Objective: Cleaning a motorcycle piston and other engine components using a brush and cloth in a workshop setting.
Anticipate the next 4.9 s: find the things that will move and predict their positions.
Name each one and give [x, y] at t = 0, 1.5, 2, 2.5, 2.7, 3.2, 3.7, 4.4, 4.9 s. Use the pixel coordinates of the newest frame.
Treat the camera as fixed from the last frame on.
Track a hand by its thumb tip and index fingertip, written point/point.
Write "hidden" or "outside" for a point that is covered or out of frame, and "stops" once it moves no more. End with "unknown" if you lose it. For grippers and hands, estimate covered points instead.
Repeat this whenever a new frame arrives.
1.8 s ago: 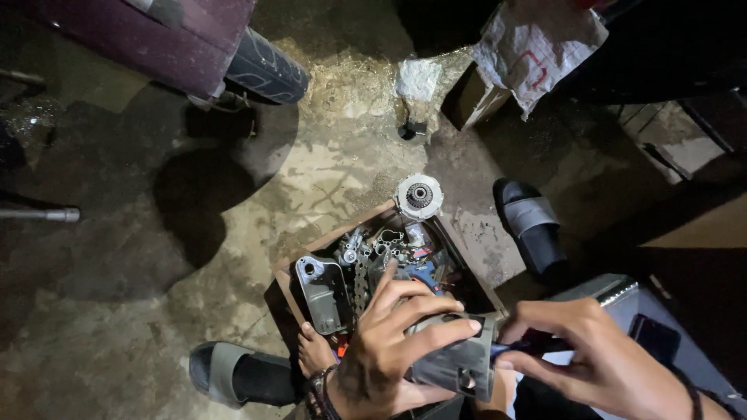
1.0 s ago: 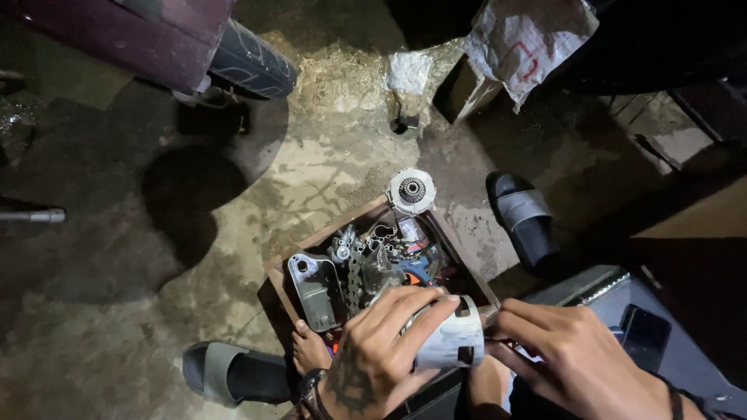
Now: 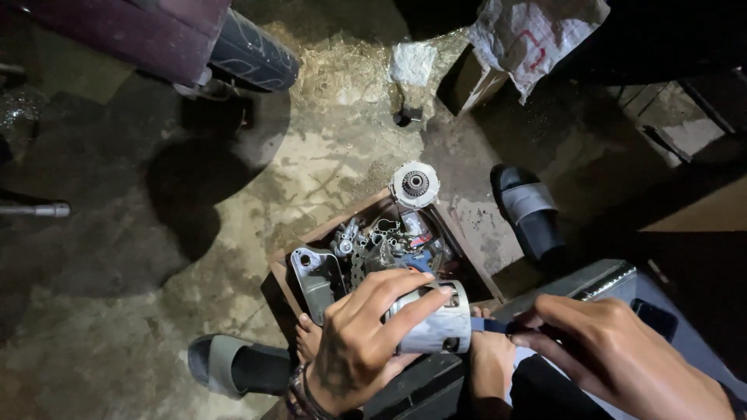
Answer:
silver metal piston: [427, 317] [423, 339] [424, 330] [433, 321] [416, 326] [428, 326] [428, 341] [401, 349] [434, 332]
blue-handled wire brush: [509, 328] [532, 327] [518, 326] [505, 323] [534, 313] [527, 311] [536, 326] [568, 279] [509, 328]
left hand: [426, 349]/[443, 294] outside/[430, 398] [425, 359]/[432, 295] [430, 350]/[426, 286] [405, 343]/[415, 291] [426, 348]/[423, 295] [401, 337]/[424, 306] [367, 306]/[413, 309] [413, 347]/[439, 290]
right hand: [528, 345]/[522, 338] [573, 353]/[588, 360] [538, 333]/[544, 342] [525, 331]/[525, 321] [543, 330]/[543, 309] [543, 325]/[535, 315] [554, 335]/[562, 338] [590, 304]/[587, 277] [525, 336]/[538, 344]

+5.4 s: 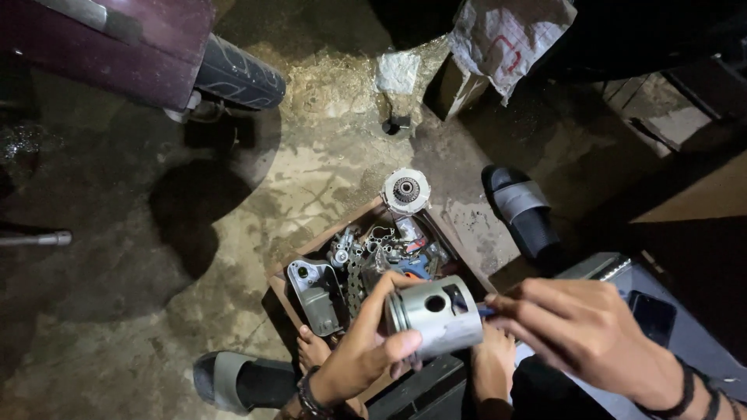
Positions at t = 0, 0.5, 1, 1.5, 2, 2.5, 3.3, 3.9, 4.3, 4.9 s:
silver metal piston: [432, 318] [382, 318] [385, 333] [403, 340] [395, 343] [410, 344] [398, 336] [401, 349] [411, 355] [403, 354]
blue-handled wire brush: [490, 310] [524, 309] [498, 334] [509, 326] [473, 334] [490, 328] [517, 303] [515, 331] [497, 343] [489, 332]
left hand: [412, 339]/[421, 283] [376, 334]/[387, 279] [390, 371]/[376, 292] [420, 388]/[397, 309] [414, 394]/[396, 299] [427, 371]/[415, 323] [414, 362]/[403, 335] [418, 362]/[402, 348] [405, 367]/[404, 356] [391, 365]/[396, 347]
right hand: [501, 322]/[497, 307] [534, 323]/[529, 302] [501, 343]/[496, 341] [510, 318]/[515, 349] [479, 329]/[483, 342] [499, 340]/[507, 341] [542, 323]/[532, 314] [527, 349]/[523, 344] [510, 356]/[507, 350] [505, 344]/[493, 333]

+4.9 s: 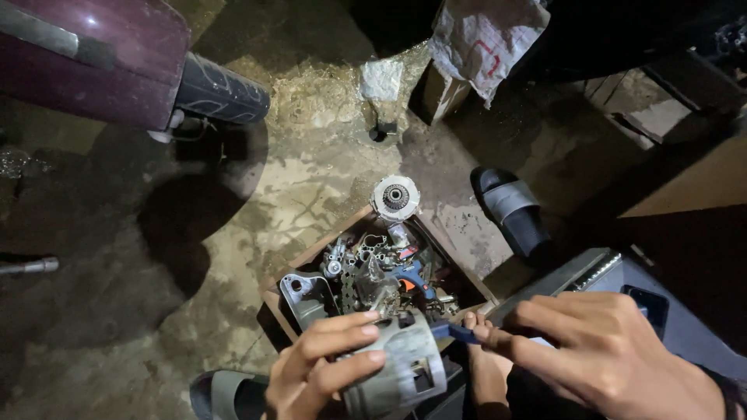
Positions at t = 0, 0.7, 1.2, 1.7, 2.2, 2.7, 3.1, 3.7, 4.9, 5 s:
silver metal piston: [393, 364] [340, 337] [392, 325] [380, 320] [369, 340] [366, 340] [373, 330] [407, 336] [385, 354] [388, 354]
blue-handled wire brush: [479, 337] [512, 294] [446, 311] [472, 296] [486, 310] [485, 327] [492, 345] [467, 333] [512, 363] [512, 346]
left hand: [381, 376]/[386, 358] [295, 330]/[330, 283] [391, 352]/[373, 290] [360, 331]/[367, 300] [348, 348]/[363, 313] [342, 348]/[364, 306] [365, 357]/[369, 292] [417, 382]/[395, 310] [384, 382]/[357, 355] [376, 372]/[362, 358]
right hand: [495, 349]/[482, 338] [529, 313]/[514, 285] [470, 323]/[447, 307] [516, 311]/[492, 281] [522, 340]/[493, 303] [518, 347]/[497, 321] [519, 356]/[492, 331] [485, 341]/[471, 326] [521, 364]/[521, 371] [525, 350]/[516, 350]

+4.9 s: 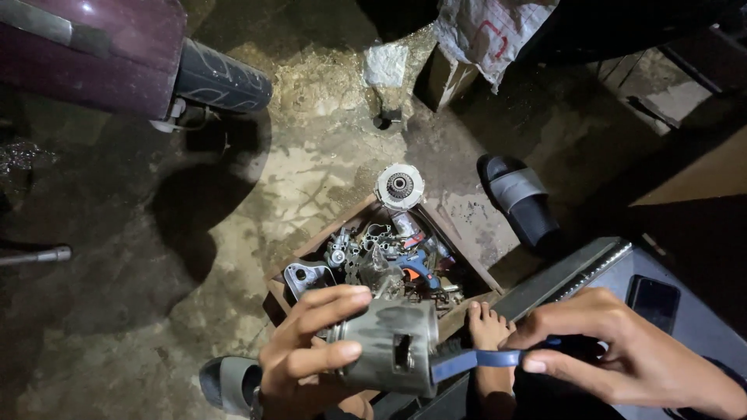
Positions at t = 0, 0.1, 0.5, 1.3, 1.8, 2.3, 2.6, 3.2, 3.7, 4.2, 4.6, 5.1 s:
silver metal piston: [384, 346] [387, 347] [388, 347] [417, 336] [408, 334] [403, 328] [378, 314] [368, 247] [379, 190] [410, 243] [393, 239] [369, 239]
blue-handled wire brush: [514, 357] [514, 340] [518, 365] [476, 336] [475, 339] [487, 329] [505, 308] [484, 284] [480, 229] [483, 258] [480, 243] [522, 226]
left hand: [383, 374]/[355, 348] [375, 364]/[360, 350] [382, 374]/[355, 348] [413, 377]/[399, 323] [410, 376]/[392, 322] [405, 370]/[390, 315] [386, 361]/[352, 289] [343, 228]/[370, 156] [340, 202]/[375, 156] [430, 278]/[375, 195] [390, 245]/[387, 226] [355, 251]/[371, 221]
right hand: [523, 358]/[523, 365] [527, 344]/[518, 344] [524, 368]/[525, 379] [478, 350]/[471, 338] [484, 345]/[478, 344] [501, 336]/[496, 328] [520, 317]/[531, 320] [496, 290]/[487, 289] [494, 247]/[490, 246] [471, 265]/[466, 261] [482, 251]/[481, 239] [523, 247]/[523, 235]

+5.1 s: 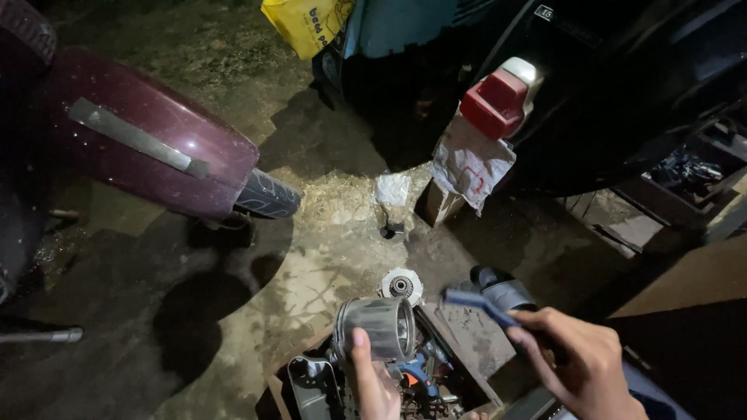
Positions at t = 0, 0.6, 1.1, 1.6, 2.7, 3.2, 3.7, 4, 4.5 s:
silver metal piston: [376, 329] [388, 344] [389, 341] [415, 356] [405, 357] [406, 347] [391, 346] [377, 347] [369, 349]
blue-handled wire brush: [507, 320] [478, 370] [494, 331] [480, 354] [462, 378] [458, 365] [465, 365] [456, 382] [451, 386]
left hand: [365, 338]/[377, 312] [390, 347]/[377, 310] [390, 346]/[374, 303] [431, 361]/[391, 316] [410, 385]/[386, 301] [408, 351]/[391, 298] [378, 343]/[379, 297] [358, 349]/[364, 297] [345, 353]/[349, 302]
right hand: [509, 338]/[508, 328] [480, 369]/[486, 382] [503, 349]/[504, 339] [473, 367]/[478, 360] [454, 389]/[461, 383] [457, 381]/[461, 378] [473, 377]/[478, 375] [466, 394]/[474, 401] [462, 395]/[477, 404]

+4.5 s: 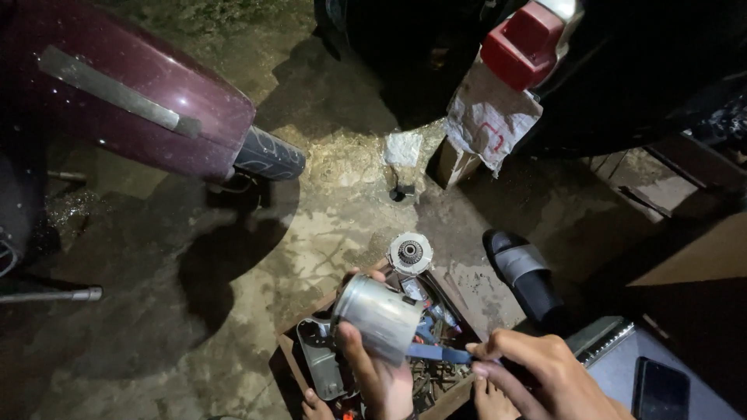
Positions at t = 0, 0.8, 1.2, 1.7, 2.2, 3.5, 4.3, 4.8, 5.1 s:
silver metal piston: [378, 320] [367, 316] [372, 316] [361, 321] [369, 326] [400, 306] [422, 309] [406, 306] [411, 307]
blue-handled wire brush: [465, 356] [466, 329] [475, 335] [482, 304] [462, 352] [449, 358] [463, 357] [455, 352] [455, 346]
left hand: [351, 326]/[356, 270] [332, 323]/[355, 281] [335, 328]/[356, 281] [345, 332]/[341, 294] [334, 333]/[347, 271] [374, 313]/[397, 267] [398, 311]/[398, 267] [386, 308]/[388, 264] [390, 312]/[389, 269]
right hand: [476, 366]/[491, 375] [481, 347]/[483, 342] [487, 357]/[488, 347] [499, 323]/[494, 306] [486, 366]/[476, 346] [459, 353]/[444, 356] [460, 340]/[444, 337] [464, 354]/[445, 351] [462, 351]/[447, 352]

